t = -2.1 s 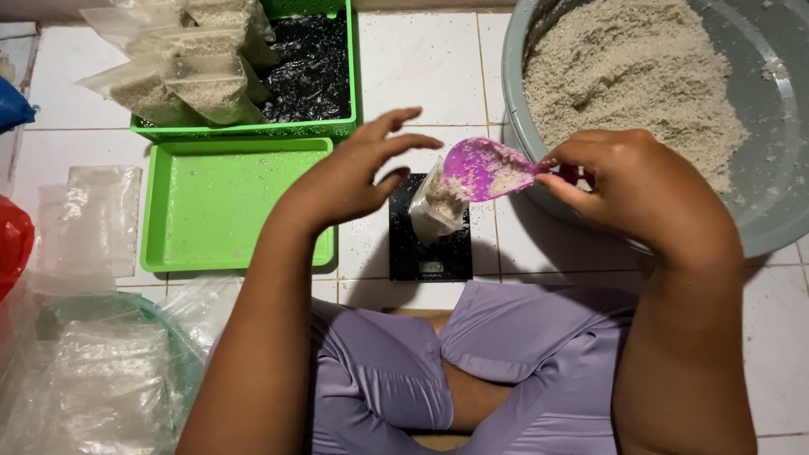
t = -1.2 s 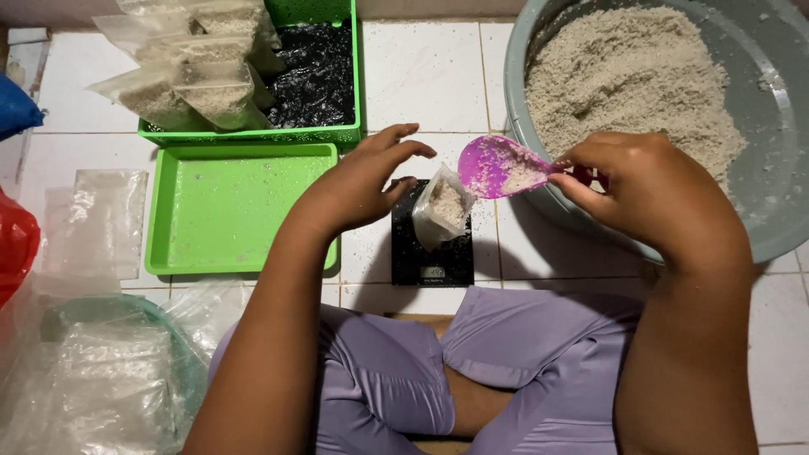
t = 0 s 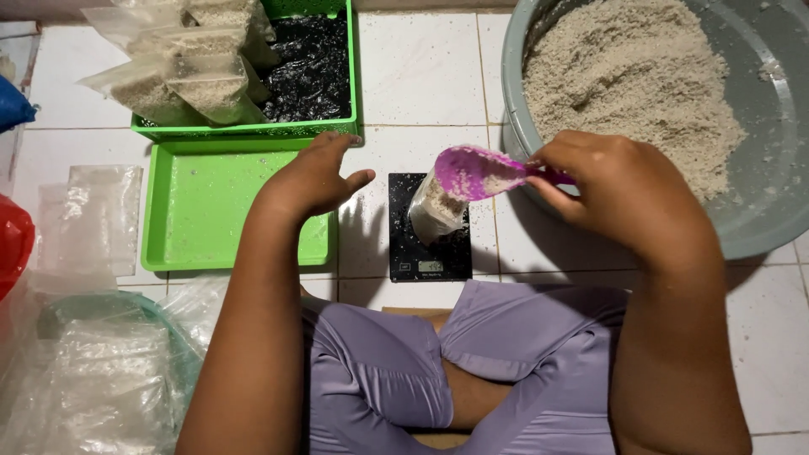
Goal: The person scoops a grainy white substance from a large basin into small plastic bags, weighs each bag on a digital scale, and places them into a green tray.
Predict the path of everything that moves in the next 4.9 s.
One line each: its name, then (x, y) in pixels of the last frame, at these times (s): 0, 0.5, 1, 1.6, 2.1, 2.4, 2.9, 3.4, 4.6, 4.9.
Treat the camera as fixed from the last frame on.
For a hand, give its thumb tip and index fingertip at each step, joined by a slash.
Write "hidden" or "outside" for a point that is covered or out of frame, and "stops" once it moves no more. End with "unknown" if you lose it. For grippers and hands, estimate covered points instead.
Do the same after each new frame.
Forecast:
magenta plastic scoop: (498, 173) (493, 173) (519, 155) (628, 155) (587, 172) (623, 152) (562, 146) (511, 169) (510, 167) (532, 152)
left hand: (367, 175)/(353, 142) (367, 178)/(353, 148) (366, 181)/(352, 151) (363, 193)/(350, 166) (358, 203)/(343, 184) (358, 198)/(345, 178) (377, 159)/(386, 135) (408, 187)/(443, 168) (412, 175)/(432, 142) (396, 165)/(389, 151)
right hand: (544, 183)/(540, 167) (539, 181)/(542, 173) (573, 166)/(567, 151) (663, 171)/(672, 173) (612, 176)/(611, 183) (652, 164)/(650, 173) (616, 152)/(606, 151) (559, 173)/(554, 159) (560, 170)/(556, 156) (587, 158)/(587, 157)

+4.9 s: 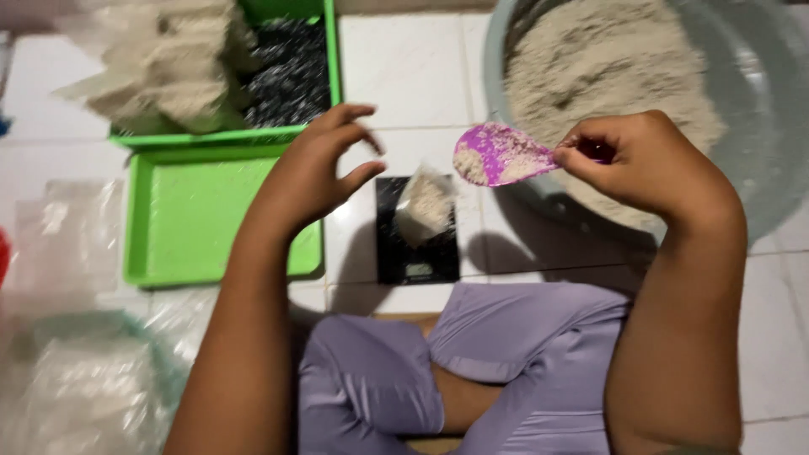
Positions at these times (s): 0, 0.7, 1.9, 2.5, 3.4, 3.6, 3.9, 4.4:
magenta plastic scoop: (516, 155) (646, 109) (444, 192) (483, 176) (653, 113) (675, 129) (627, 119) (465, 183)
left hand: (379, 173)/(372, 159) (366, 169)/(360, 148) (407, 198)/(398, 207) (366, 156)/(352, 178) (357, 160)/(345, 176) (361, 173)/(353, 191) (388, 182)/(375, 192) (411, 188)/(392, 200)
right hand: (569, 161)/(570, 159) (660, 150)/(656, 132) (485, 217)/(480, 224) (529, 187)/(523, 176) (705, 140)/(684, 139) (699, 161)/(699, 139) (680, 150)/(675, 141) (505, 192)/(511, 196)

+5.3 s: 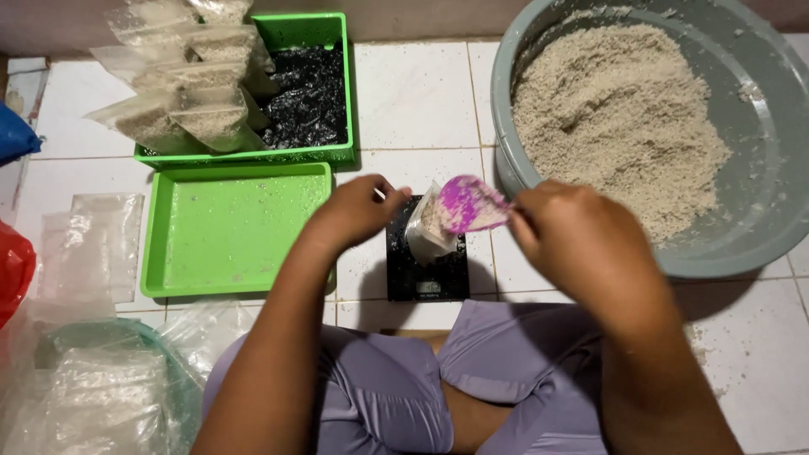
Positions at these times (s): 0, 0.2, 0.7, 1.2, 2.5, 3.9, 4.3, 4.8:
magenta plastic scoop: (483, 206) (494, 200) (506, 193) (492, 204) (503, 191) (506, 188) (495, 197) (489, 194)
left hand: (403, 194)/(391, 206) (378, 178)/(363, 196) (378, 177)/(372, 185) (403, 223)/(435, 204) (366, 171)/(366, 162) (383, 178)/(372, 178) (391, 177)/(370, 183) (381, 188)/(360, 183)
right hand: (522, 218)/(522, 223) (547, 208)/(537, 197) (561, 201)/(559, 193) (542, 207)/(534, 195) (560, 196)/(568, 190) (558, 188)/(570, 186) (547, 197)/(553, 191) (537, 196)/(546, 189)

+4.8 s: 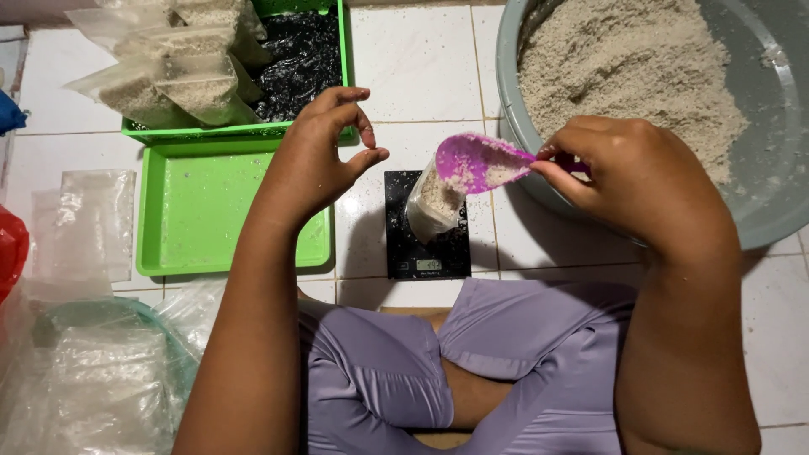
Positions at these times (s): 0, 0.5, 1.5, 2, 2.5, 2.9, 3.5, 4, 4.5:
magenta plastic scoop: (498, 163) (496, 166) (519, 146) (638, 89) (628, 153) (654, 128) (516, 153) (491, 161) (510, 154)
left hand: (383, 158)/(360, 152) (400, 172)/(403, 168) (363, 161)/(354, 137) (350, 196)/(340, 165) (352, 201)/(338, 175) (353, 196)/(342, 164) (387, 179)/(409, 167) (394, 190)/(427, 176) (372, 165)/(393, 154)
right hand: (550, 165)/(560, 157) (550, 170)/(548, 157) (577, 150)/(579, 143) (665, 128)/(667, 112) (657, 164)/(649, 171) (701, 144)/(694, 153) (572, 158)/(569, 151) (543, 166)/(545, 158) (567, 161)/(572, 153)

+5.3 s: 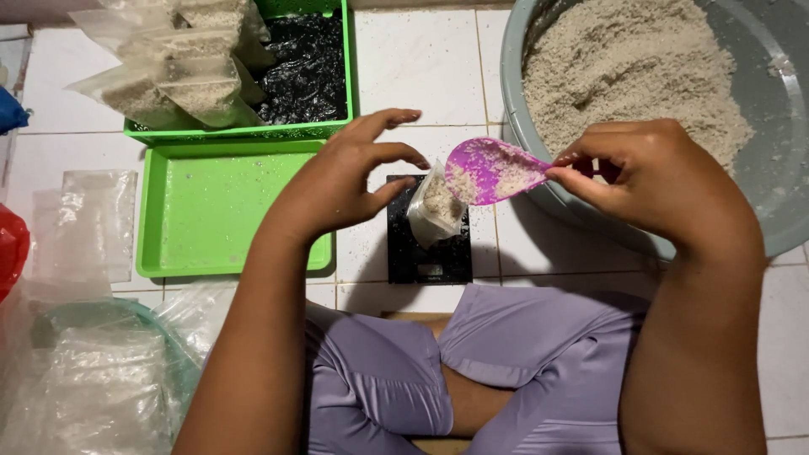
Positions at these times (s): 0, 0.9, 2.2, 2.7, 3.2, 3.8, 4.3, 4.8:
magenta plastic scoop: (508, 172) (513, 163) (494, 164) (506, 159) (494, 162) (504, 152) (590, 116) (588, 138)
left hand: (404, 190)/(418, 175) (394, 182)/(399, 169) (417, 196)/(429, 178) (390, 174)/(384, 171) (421, 199)/(432, 181) (386, 171)/(380, 168) (383, 160)/(363, 156) (382, 189)/(391, 165)
right hand: (561, 177)/(567, 166) (567, 169)/(576, 159) (544, 169)/(550, 160) (558, 164)/(563, 153) (544, 167)/(554, 159) (557, 158)/(563, 147) (654, 122)/(651, 134) (599, 156)/(600, 151)

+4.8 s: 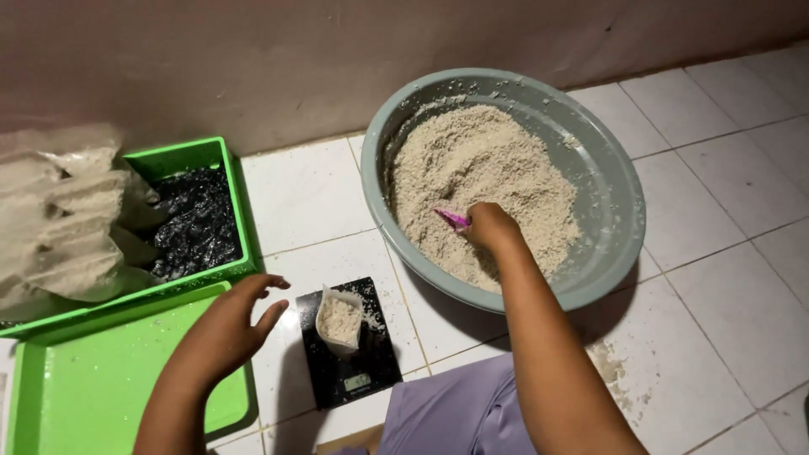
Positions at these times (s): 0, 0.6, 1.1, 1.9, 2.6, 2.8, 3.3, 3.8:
small clear plastic bag of grains: (340, 318) (335, 315) (309, 312) (249, 357) (288, 321) (305, 313) (310, 310) (311, 319)
left hand: (277, 313)/(284, 289) (305, 309)/(322, 271) (270, 298)/(278, 295) (241, 323)/(238, 314) (256, 307)/(255, 305) (286, 300)/(281, 298) (287, 306)/(291, 284) (278, 309)/(279, 281)
right hand: (467, 233)/(468, 229) (360, 327)/(367, 311) (340, 312)/(337, 312) (263, 367)/(271, 370) (336, 310)/(337, 308) (349, 297)/(354, 296) (358, 306)/(359, 286) (363, 305)/(361, 281)

